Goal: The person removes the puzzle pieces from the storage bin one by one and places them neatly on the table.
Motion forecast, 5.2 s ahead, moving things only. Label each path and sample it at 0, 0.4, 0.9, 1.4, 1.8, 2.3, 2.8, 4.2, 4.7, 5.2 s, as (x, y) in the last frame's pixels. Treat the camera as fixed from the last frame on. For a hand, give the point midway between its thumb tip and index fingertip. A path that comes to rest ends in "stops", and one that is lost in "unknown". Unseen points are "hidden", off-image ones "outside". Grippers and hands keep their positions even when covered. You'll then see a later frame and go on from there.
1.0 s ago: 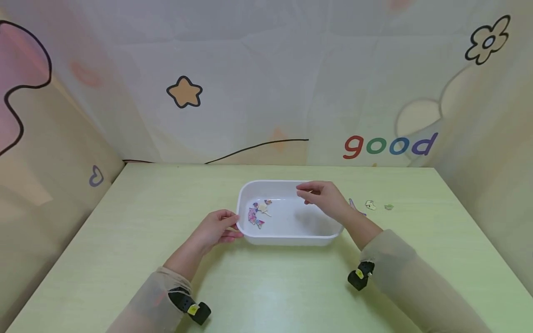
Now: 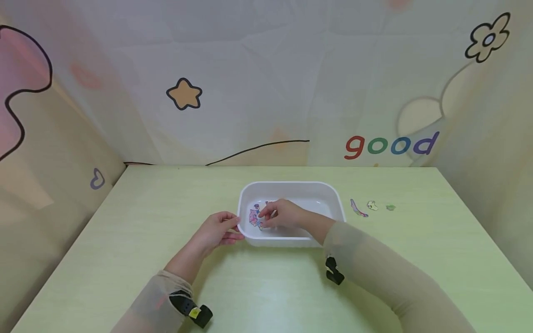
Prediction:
triangular pink and blue puzzle piece: (259, 224) (261, 225) (263, 225) (277, 215) (290, 211) (311, 208) (322, 206) (369, 201) (387, 202) (397, 205)
right hand: (264, 219) (263, 224) (264, 224) (277, 216) (289, 212) (308, 209) (319, 207) (361, 201) (375, 201) (386, 204)

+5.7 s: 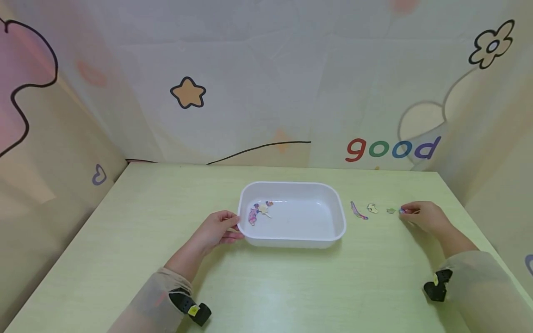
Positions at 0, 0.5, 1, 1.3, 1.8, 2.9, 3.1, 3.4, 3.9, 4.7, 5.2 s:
right hand: (394, 209) (397, 209) (388, 199) (370, 192) (336, 185) (264, 195) (262, 200) (261, 210) (259, 217) (261, 223) (263, 223)

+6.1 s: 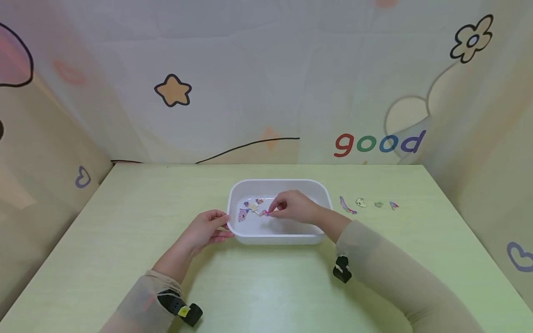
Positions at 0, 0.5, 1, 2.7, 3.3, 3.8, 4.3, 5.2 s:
elongated pink puzzle piece: (264, 213) (283, 207) (302, 205) (351, 204) (370, 205) (385, 205) (401, 205) (412, 205)
right hand: (273, 212) (291, 207) (308, 205) (353, 204) (369, 206) (384, 206) (399, 206) (408, 208)

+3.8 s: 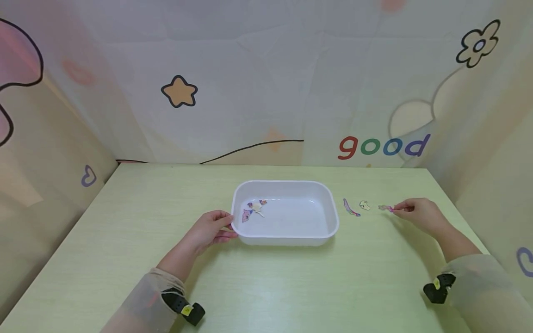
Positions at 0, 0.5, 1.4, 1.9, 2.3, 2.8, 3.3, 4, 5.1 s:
elongated pink puzzle piece: (389, 208) (405, 209) (416, 209) (418, 212) stops
blue, purple and orange puzzle piece: hidden hidden hidden hidden hidden (256, 207) (256, 207) (256, 207) (267, 202)
right hand: (387, 209) (402, 209) (412, 212) unknown

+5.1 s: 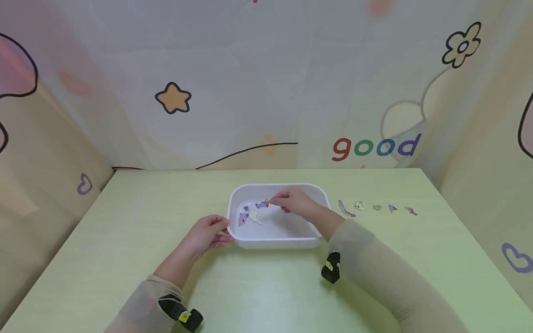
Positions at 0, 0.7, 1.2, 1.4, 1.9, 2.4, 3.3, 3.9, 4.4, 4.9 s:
blue, purple and orange puzzle piece: (262, 204) (305, 198) (328, 206) (333, 210) (350, 219) (351, 228) hidden hidden (350, 228) (350, 228)
right hand: (273, 201) (311, 196) (330, 204) (336, 206) (350, 217) (353, 223) (310, 195) (265, 209) (260, 217) (264, 216)

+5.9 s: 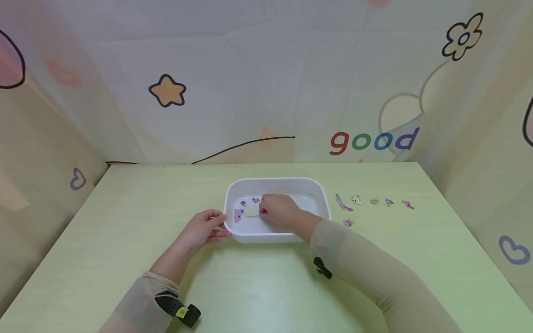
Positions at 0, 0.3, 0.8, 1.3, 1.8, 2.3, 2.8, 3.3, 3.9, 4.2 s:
yellow puzzle piece with thin stem: (252, 212) (247, 211) (245, 214) (244, 211) (270, 212) (283, 207) (300, 203) (310, 205) (327, 206) (340, 208)
right hand: (266, 212) (268, 208) (250, 214) (253, 204) (278, 200) (292, 195) (309, 192) (319, 194) (333, 195) (344, 197)

